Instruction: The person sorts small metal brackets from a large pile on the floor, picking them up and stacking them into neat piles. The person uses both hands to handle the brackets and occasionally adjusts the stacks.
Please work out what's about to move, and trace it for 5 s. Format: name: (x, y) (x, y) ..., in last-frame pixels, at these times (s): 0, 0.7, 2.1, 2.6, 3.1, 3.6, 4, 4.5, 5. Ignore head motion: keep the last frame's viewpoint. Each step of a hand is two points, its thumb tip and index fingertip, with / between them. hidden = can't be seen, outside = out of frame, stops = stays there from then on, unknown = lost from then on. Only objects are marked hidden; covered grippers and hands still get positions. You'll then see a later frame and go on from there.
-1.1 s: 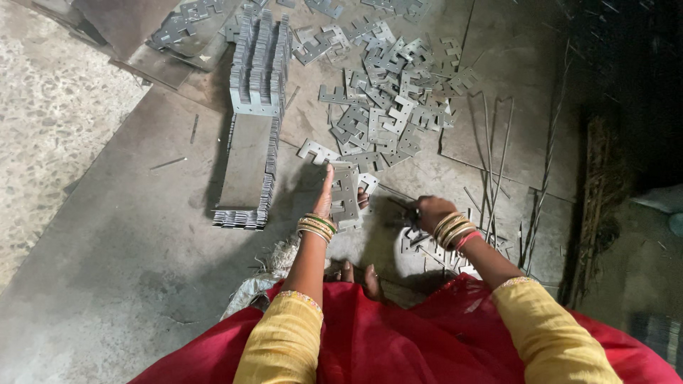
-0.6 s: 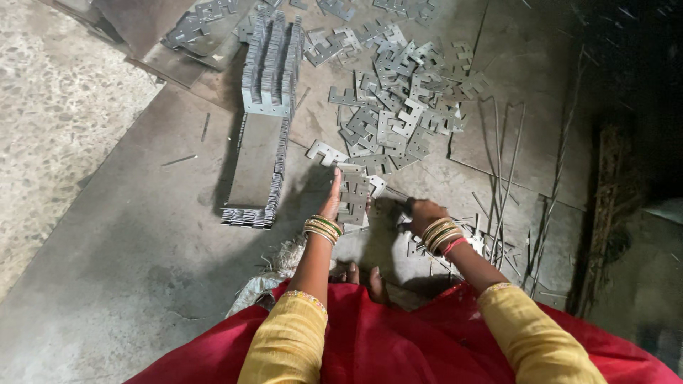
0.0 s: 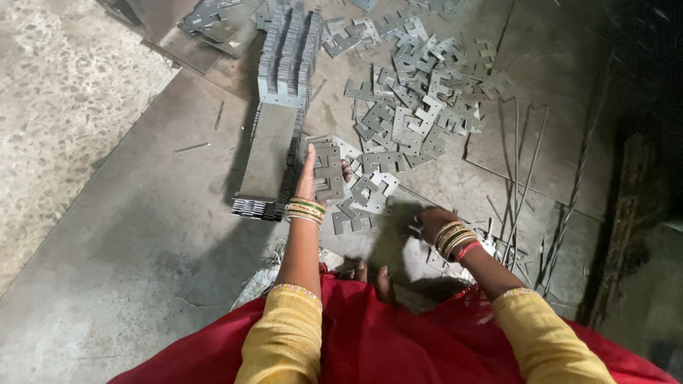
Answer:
stack of E-shaped metal brackets: (327, 171) (322, 182) (329, 200) (329, 186) (335, 197) (324, 188) (331, 189) (329, 190) (337, 193)
shiny E-shaped metal bracket: (375, 191) (358, 197) (274, 180) hidden hidden hidden hidden hidden hidden
gray E-shaped metal bracket: (352, 219) (352, 219) (352, 219) (358, 206) (355, 178) hidden hidden hidden hidden
gray E-shaped metal bracket: (383, 162) (383, 162) (383, 162) (383, 162) (383, 162) (382, 167) (379, 166) (410, 197) (398, 187)
left hand: (311, 145)/(336, 153) (305, 155)/(325, 163) (301, 164)/(315, 169) (304, 157)/(321, 159) (319, 162)/(330, 165) (307, 161)/(334, 171) (313, 166)/(332, 171) (313, 164)/(337, 172) (325, 173)/(338, 175)
right hand: (416, 233)/(422, 218) (372, 190)/(370, 177) (347, 180)/(342, 169) (362, 230)/(353, 200) (372, 187)/(374, 175) (389, 170)/(391, 157) (377, 175)/(380, 155) (402, 200)/(399, 187) (392, 189)/(396, 176)

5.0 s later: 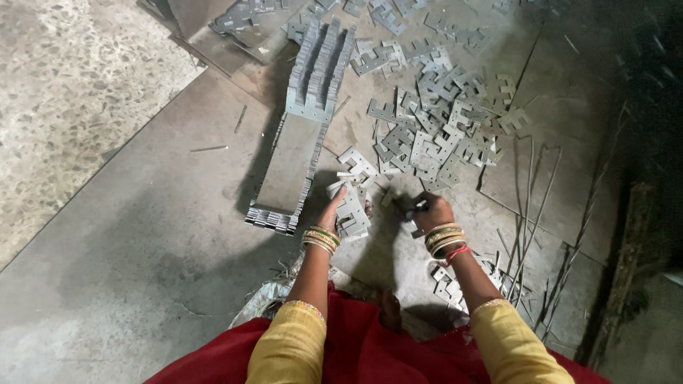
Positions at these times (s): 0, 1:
gray E-shaped metal bracket: (412, 211) (372, 188)
right hand: (407, 213)/(412, 201) (375, 204)/(381, 185)

